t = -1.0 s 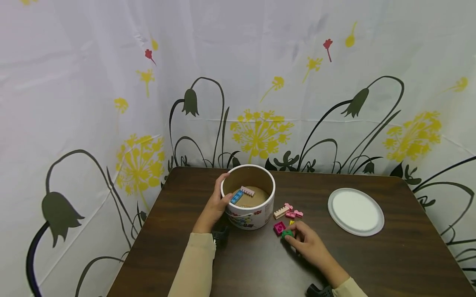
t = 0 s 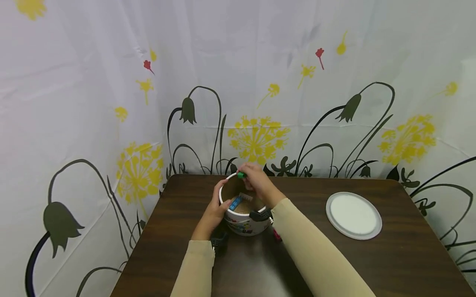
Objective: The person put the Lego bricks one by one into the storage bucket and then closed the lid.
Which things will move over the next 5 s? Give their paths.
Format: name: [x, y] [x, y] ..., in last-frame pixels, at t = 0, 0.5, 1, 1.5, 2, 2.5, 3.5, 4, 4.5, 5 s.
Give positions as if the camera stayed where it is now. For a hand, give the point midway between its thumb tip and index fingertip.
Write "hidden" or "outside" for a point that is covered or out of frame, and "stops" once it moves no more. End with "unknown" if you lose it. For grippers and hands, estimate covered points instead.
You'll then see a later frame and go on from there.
green Lego brick: [240, 175] [238, 185] [236, 200] stops
right hand: [229, 170] [224, 177] [223, 177] [220, 181] [249, 169] [271, 190] [266, 231] [267, 231] [268, 233] [267, 236]

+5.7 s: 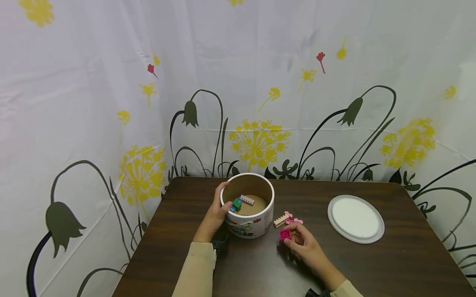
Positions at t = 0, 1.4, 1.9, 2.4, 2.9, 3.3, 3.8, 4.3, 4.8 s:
magenta square Lego brick: [285, 235] [240, 182] [235, 193] [233, 196] [236, 205] [238, 212] stops
right hand: [274, 233] [232, 178] [225, 187] [223, 191] [221, 192] [221, 185] [246, 177] [291, 196] [292, 222]

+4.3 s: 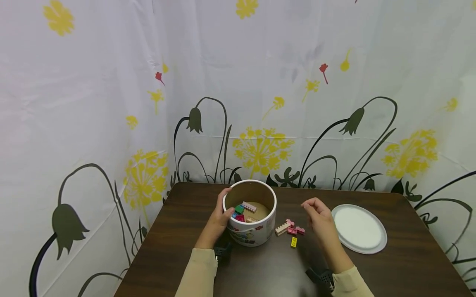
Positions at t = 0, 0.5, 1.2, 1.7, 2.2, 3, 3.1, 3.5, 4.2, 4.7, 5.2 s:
yellow Lego brick: [294, 242] [294, 242] [294, 242] [294, 241] [294, 243] [301, 232] [301, 232] [280, 217] [242, 189] [241, 192] [239, 195]
right hand: [293, 203] [294, 230] [284, 236] [284, 239] [283, 241] [287, 231] [286, 228] [286, 203] [233, 184] [230, 188] [227, 191]

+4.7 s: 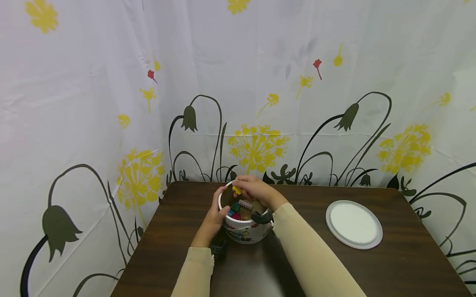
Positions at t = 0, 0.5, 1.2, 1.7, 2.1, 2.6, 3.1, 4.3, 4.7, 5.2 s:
right hand: [225, 186] [223, 189] [221, 191] [239, 174] [258, 183] [281, 192] [293, 210] [282, 221] [281, 223] [284, 216]

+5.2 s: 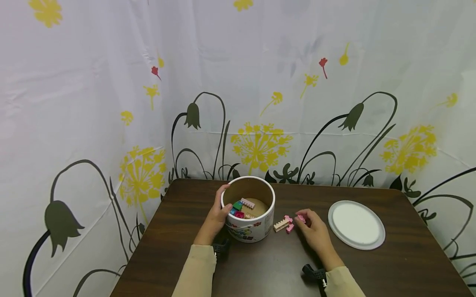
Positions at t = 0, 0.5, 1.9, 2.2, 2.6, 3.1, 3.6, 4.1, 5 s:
pink Lego brick: [301, 219] [307, 213] [240, 188] [240, 190] [240, 212] hidden hidden hidden hidden
right hand: [286, 216] [292, 209] [228, 184] [227, 185] [225, 185] [225, 184] [242, 166] [281, 167] [284, 215]

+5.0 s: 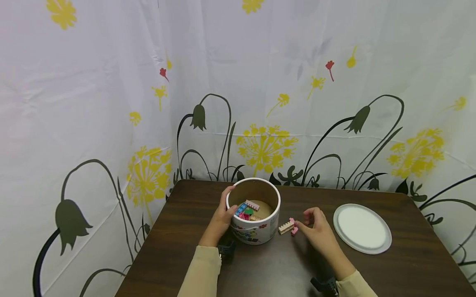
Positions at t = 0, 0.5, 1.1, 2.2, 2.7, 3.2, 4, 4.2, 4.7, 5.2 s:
small pink Lego brick: [295, 230] [295, 230] [295, 231] [301, 228] [304, 226] [309, 204] [252, 177] [250, 180] [247, 184] [248, 187]
right hand: [290, 217] [285, 227] [284, 229] [289, 228] [290, 224] [295, 200] [242, 166] [238, 172] [236, 178] [235, 180]

